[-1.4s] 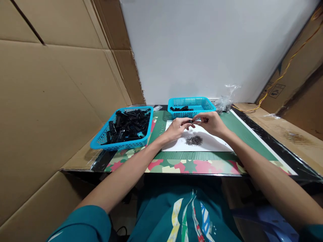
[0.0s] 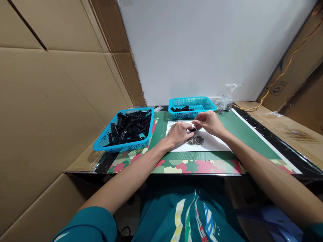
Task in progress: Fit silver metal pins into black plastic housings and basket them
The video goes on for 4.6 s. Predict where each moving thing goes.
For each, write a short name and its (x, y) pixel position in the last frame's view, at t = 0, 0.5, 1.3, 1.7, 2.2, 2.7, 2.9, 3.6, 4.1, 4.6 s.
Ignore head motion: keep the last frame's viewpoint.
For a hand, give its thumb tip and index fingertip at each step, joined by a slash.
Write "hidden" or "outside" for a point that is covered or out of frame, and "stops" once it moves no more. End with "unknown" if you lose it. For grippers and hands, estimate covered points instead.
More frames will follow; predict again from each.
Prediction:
black plastic housing: (194, 130) (193, 129) (184, 118) (191, 117) (189, 119) (189, 120) (190, 119) (196, 120) (192, 124) (193, 115)
left hand: (193, 132)/(194, 132) (195, 132)/(193, 134) (189, 118)/(186, 118) (189, 118)/(189, 117) (193, 122)/(191, 121) (193, 122)/(193, 122) (192, 123)/(192, 122) (197, 117)/(196, 123) (196, 118)/(194, 123) (194, 118)/(190, 114)
right hand: (189, 122)/(195, 124) (192, 122)/(195, 125) (199, 116)/(198, 121) (213, 116)/(213, 118) (210, 121)/(211, 122) (206, 114)/(209, 116) (205, 120)/(210, 122) (197, 114)/(198, 115) (194, 116)/(196, 118) (205, 107)/(207, 109)

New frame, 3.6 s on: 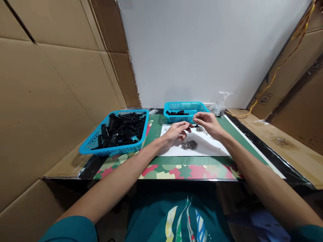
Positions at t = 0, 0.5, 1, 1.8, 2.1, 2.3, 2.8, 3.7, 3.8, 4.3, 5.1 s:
black plastic housing: (191, 126) (188, 129) (188, 120) (177, 112) (177, 113) hidden hidden hidden hidden hidden hidden
black plastic housing: hidden hidden hidden hidden hidden hidden (134, 119) (166, 115) (175, 123) (180, 130) (181, 132)
left hand: (193, 123)/(191, 128) (191, 123)/(189, 129) (190, 123)/(186, 119) (175, 110)/(175, 112) (170, 108)/(171, 109) (151, 110)/(149, 113) (134, 123)/(132, 122) (170, 105)/(164, 113) (184, 111)/(174, 118) (190, 121)/(187, 125) (191, 122)/(187, 127)
right hand: (192, 119)/(194, 121) (189, 121)/(192, 124) (200, 113)/(202, 115) (199, 115)/(201, 118) (199, 115)/(201, 119) (199, 116)/(200, 120) (200, 116)/(201, 121) (195, 119)/(196, 123) (195, 118)/(196, 121) (191, 122)/(193, 124) (192, 124)/(191, 126)

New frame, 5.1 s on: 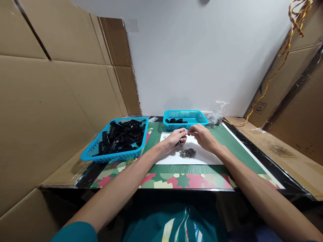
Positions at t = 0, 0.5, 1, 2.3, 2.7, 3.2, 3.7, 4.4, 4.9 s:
black plastic housing: (180, 141) (179, 138) (180, 138) (187, 136) (188, 140) stops
left hand: (190, 130)/(186, 135) (189, 127)/(185, 131) (188, 128)/(187, 130) (188, 139)/(192, 137) (188, 142)/(190, 142) (189, 143)/(191, 144) (189, 143)/(190, 144) (188, 143)/(189, 145) (186, 144)/(187, 145)
right hand: (191, 132)/(190, 135) (190, 128)/(190, 131) (188, 129)/(190, 132) (194, 137)/(195, 139) (194, 139)/(195, 141) (195, 140)/(194, 142) (195, 140)/(194, 142) (195, 140)/(194, 142) (196, 132)/(195, 136)

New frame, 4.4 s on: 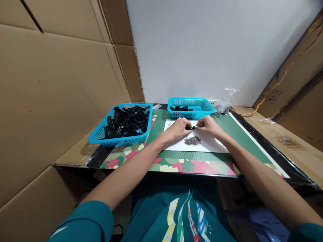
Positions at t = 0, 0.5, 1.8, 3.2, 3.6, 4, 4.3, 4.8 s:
black plastic housing: (190, 128) (191, 129) (192, 128) (187, 115) (193, 113) (193, 112) (192, 113) (194, 111)
left hand: (192, 131)/(192, 132) (189, 131)/(191, 132) (191, 131)/(190, 132) (183, 110)/(187, 114) (196, 119)/(195, 115) (195, 117)/(195, 118) (194, 118)/(194, 120) (196, 116)/(193, 109)
right hand: (199, 128)/(197, 130) (200, 120)/(199, 124) (190, 119)/(198, 124) (194, 130)/(197, 132) (197, 114)/(198, 115) (194, 116)/(196, 118) (194, 118)/(194, 120) (197, 115)/(198, 120)

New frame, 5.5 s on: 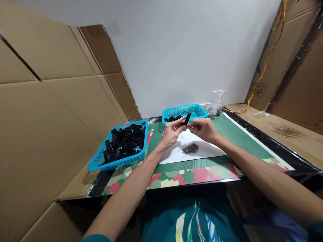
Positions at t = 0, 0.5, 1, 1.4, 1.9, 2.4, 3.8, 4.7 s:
black plastic housing: (187, 120) (189, 120) (186, 127) (188, 129) (193, 134) (190, 135) (181, 110) (184, 114)
left hand: (189, 127)/(188, 116) (187, 125)/(191, 120) (185, 122)/(192, 124) (190, 131)/(188, 129) (190, 137)/(190, 135) (189, 138)/(191, 138) (181, 110)/(180, 109) (180, 117)/(185, 117)
right hand: (188, 127)/(192, 131) (186, 126)/(189, 129) (186, 126)/(190, 128) (190, 129)/(192, 131) (195, 123)/(192, 126) (184, 129)/(190, 131) (200, 111)/(199, 113) (203, 118)/(198, 121)

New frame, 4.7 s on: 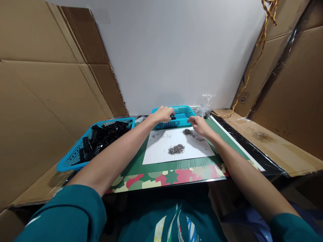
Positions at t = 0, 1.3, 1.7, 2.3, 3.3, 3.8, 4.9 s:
black plastic housing: hidden hidden (100, 130) (143, 115) (170, 135) (169, 133) (175, 138)
left hand: (168, 118)/(174, 119) (112, 139)/(106, 137) (104, 132)/(102, 132) (151, 114)/(149, 113) (177, 128)/(173, 134) (176, 132)/(176, 136) (178, 141)/(180, 140)
right hand: (191, 121)/(186, 123) (191, 130)/(199, 132) (191, 126)/(195, 126) (188, 125)/(190, 121) (174, 130)/(178, 128) (175, 132)/(178, 135) (182, 135)/(183, 138)

